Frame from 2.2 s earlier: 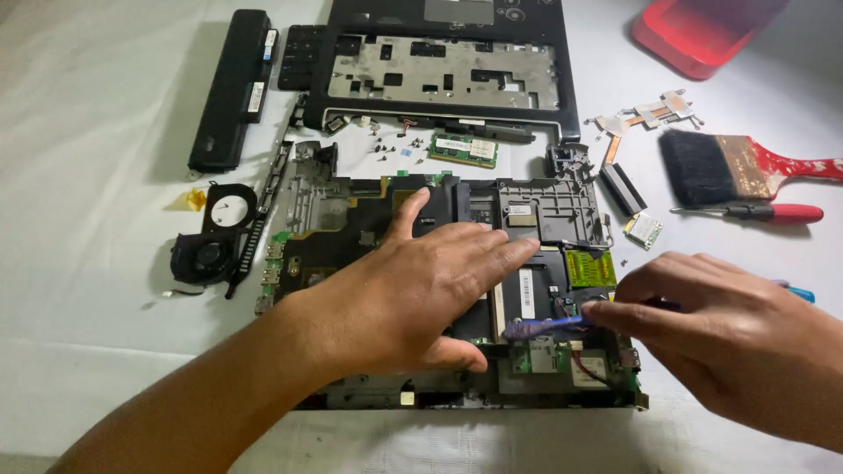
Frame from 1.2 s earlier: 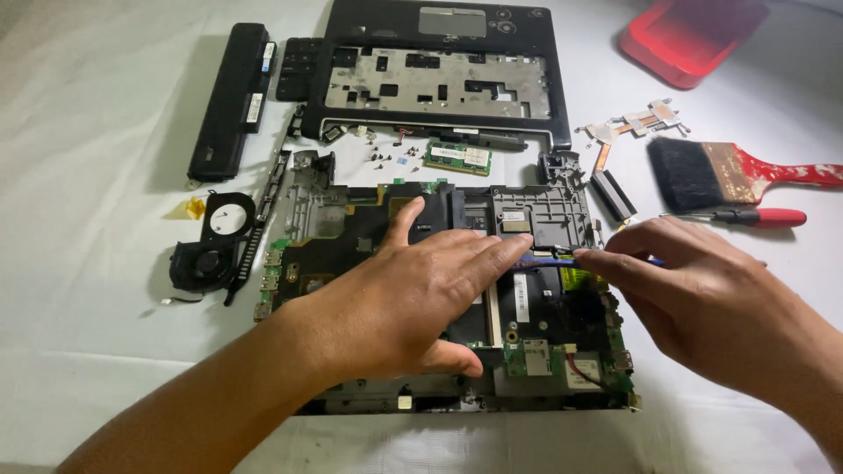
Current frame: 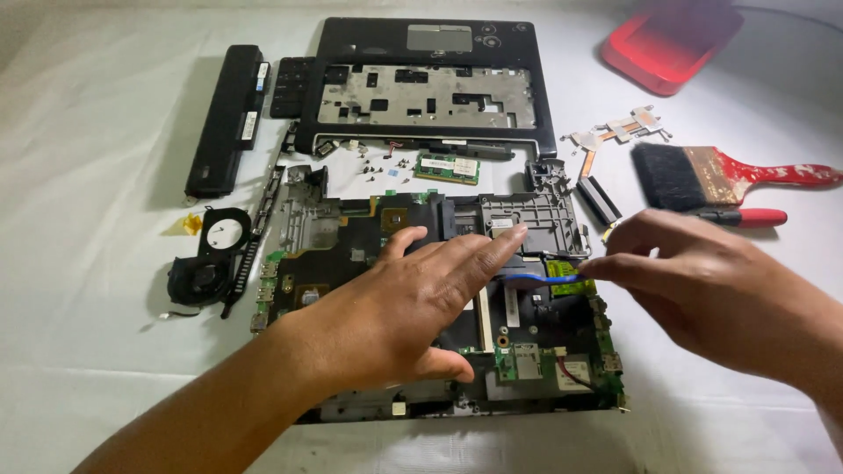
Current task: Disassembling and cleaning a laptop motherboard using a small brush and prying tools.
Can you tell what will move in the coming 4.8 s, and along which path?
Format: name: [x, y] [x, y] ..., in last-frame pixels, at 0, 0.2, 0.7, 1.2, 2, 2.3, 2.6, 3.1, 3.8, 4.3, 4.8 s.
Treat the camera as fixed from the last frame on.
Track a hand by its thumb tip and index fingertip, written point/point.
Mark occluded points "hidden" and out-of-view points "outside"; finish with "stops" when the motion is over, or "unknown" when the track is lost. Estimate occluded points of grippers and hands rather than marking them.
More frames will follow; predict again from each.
blue and purple toothbrush: [577, 278] [567, 284] [585, 248] [608, 257] [650, 250] [655, 258] [658, 263] [625, 311] [599, 328] [582, 354] [546, 345]
left hand: [467, 382]/[520, 226] [465, 381]/[522, 232] [466, 385]/[521, 218] [465, 386]/[521, 221] [463, 388]/[521, 235] [460, 387]/[519, 237] [460, 387]/[519, 237] [463, 386]/[519, 243] [466, 389]/[519, 237] [469, 388]/[517, 240] [452, 392]/[512, 250]
right hand: [619, 275]/[578, 275] [606, 286]/[566, 281] [622, 272]/[582, 249] [655, 276]/[609, 259] [695, 268]/[653, 247] [696, 269]/[662, 259] [700, 274]/[662, 261] [671, 320]/[622, 307] [644, 334]/[603, 325] [630, 356]/[583, 347] [580, 335]/[544, 344]

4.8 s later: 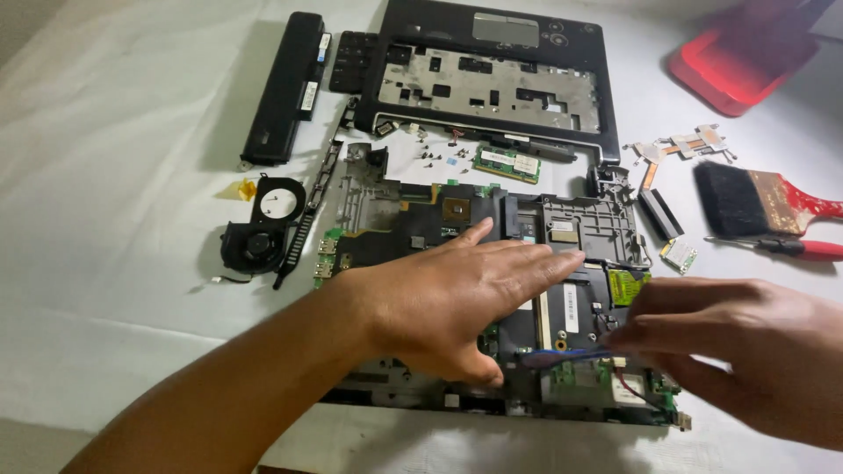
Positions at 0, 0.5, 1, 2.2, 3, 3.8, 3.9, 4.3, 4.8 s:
blue and purple toothbrush: [603, 352] [608, 323] [606, 280] [593, 262] [582, 263] [554, 260] [576, 258] [591, 239] [602, 232]
black and green laptop motherboard: [487, 290] [485, 286] [485, 285] [486, 280] stops
left hand: [502, 387]/[584, 252] [499, 378]/[589, 234] [475, 379]/[559, 218] [481, 380]/[548, 209] [401, 349]/[451, 198] stops
right hand: [643, 345]/[600, 350] [657, 335]/[614, 321] [644, 300]/[605, 278] [640, 286]/[588, 264] [622, 290]/[593, 262] [595, 279]/[560, 258] [620, 278]/[588, 256] [624, 258]/[603, 237] [632, 246]/[616, 229]

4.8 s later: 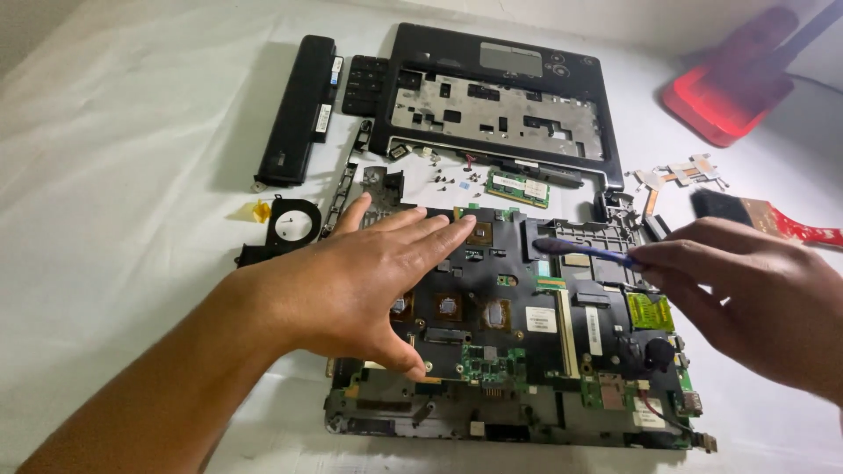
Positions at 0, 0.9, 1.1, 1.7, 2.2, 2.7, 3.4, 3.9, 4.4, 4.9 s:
blue and purple toothbrush: [619, 258] [566, 224] [557, 231] [541, 264] [524, 264] [530, 277] [546, 277] [513, 292] [566, 218] [538, 241]
left hand: [420, 382]/[470, 218] [421, 383]/[471, 221] [422, 384]/[470, 219] [427, 387]/[463, 209] [429, 389]/[465, 209] [429, 387]/[464, 198] [429, 389]/[466, 201] [429, 388]/[468, 202] [427, 386]/[466, 205] [431, 388]/[467, 191]
right hand: [650, 272]/[632, 256] [587, 247]/[573, 226] [585, 257]/[567, 235] [579, 280]/[549, 262] [562, 277]/[532, 266] [573, 292]/[542, 276] [584, 291]/[561, 282] [545, 307]/[520, 295] [600, 234]/[577, 223] [588, 283]/[546, 241]

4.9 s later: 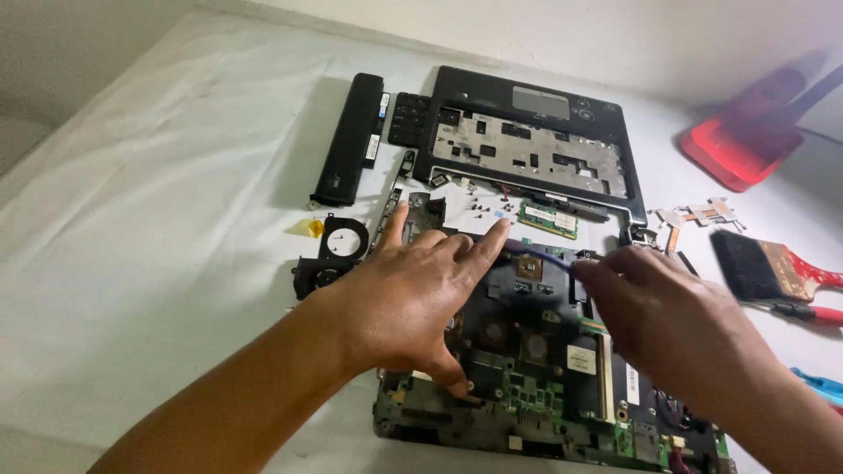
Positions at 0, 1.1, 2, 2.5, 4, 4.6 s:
blue and purple toothbrush: [570, 267] [492, 280] [485, 283] [480, 303] [495, 373] [503, 377]
black and green laptop motherboard: [552, 334] [544, 336] [539, 344] stops
left hand: [470, 399]/[511, 217] [400, 401]/[392, 309] [396, 258]/[397, 283] [384, 276]/[412, 289] [413, 305]/[410, 293] [410, 307]/[412, 293]
right hand: [617, 309]/[579, 268] [519, 303]/[495, 288] [526, 311]/[500, 286] [506, 326]/[490, 302] [525, 382]/[506, 377] [536, 377]/[511, 370]

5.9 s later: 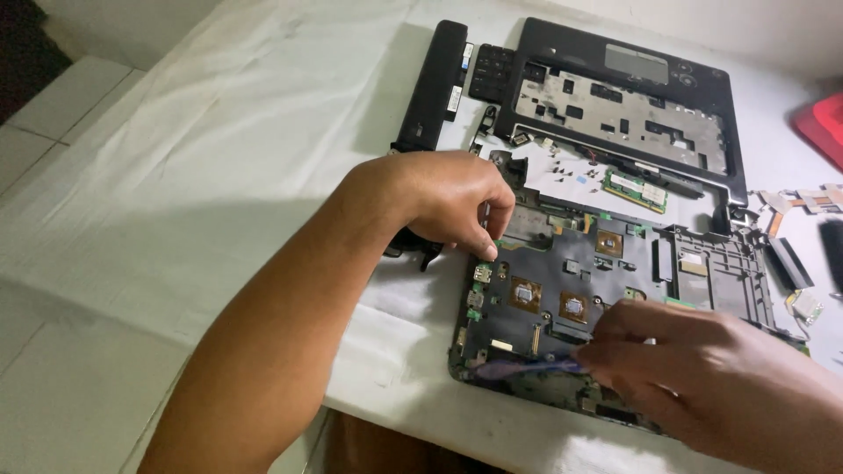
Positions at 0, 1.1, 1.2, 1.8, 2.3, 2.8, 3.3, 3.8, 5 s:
blue and purple toothbrush: [562, 365] [582, 336] [579, 349] [603, 364] [648, 384] [676, 369] [670, 367] [679, 363] [713, 407]
black and green laptop motherboard: [626, 313] [629, 314] [631, 313] [635, 315] [637, 315] [639, 318] [642, 320] stops
right hand: [610, 372]/[582, 372] [629, 354]/[600, 343] [627, 365]/[600, 352] [649, 372]/[618, 355] [687, 389]/[666, 379] [722, 380]/[697, 370] [711, 375]/[688, 372] [723, 371]/[692, 362] [752, 399]/[730, 396]

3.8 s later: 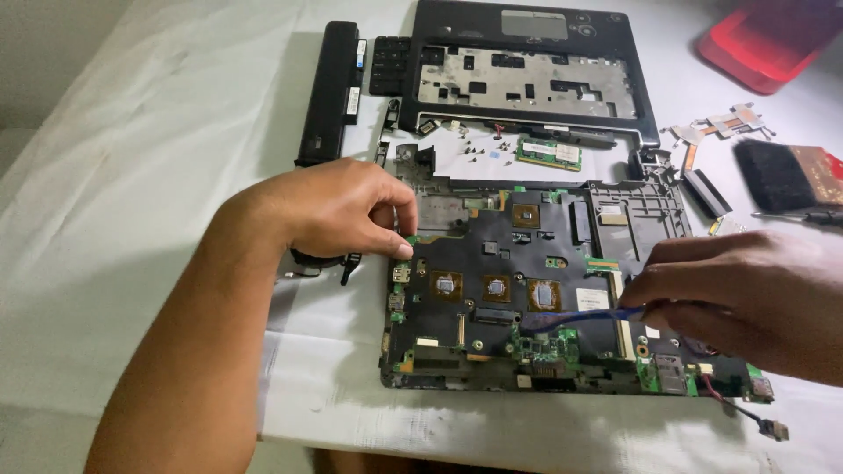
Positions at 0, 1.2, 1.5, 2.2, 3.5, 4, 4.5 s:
blue and purple toothbrush: [609, 313] [648, 349] [642, 330] [637, 322] [692, 341] [725, 358] [672, 278]
right hand: [647, 313]/[622, 309] [681, 334]/[662, 334] [684, 326]/[653, 319] [670, 320]/[644, 321] [731, 334]/[706, 330] [766, 356]/[746, 357] [719, 288]/[687, 277]

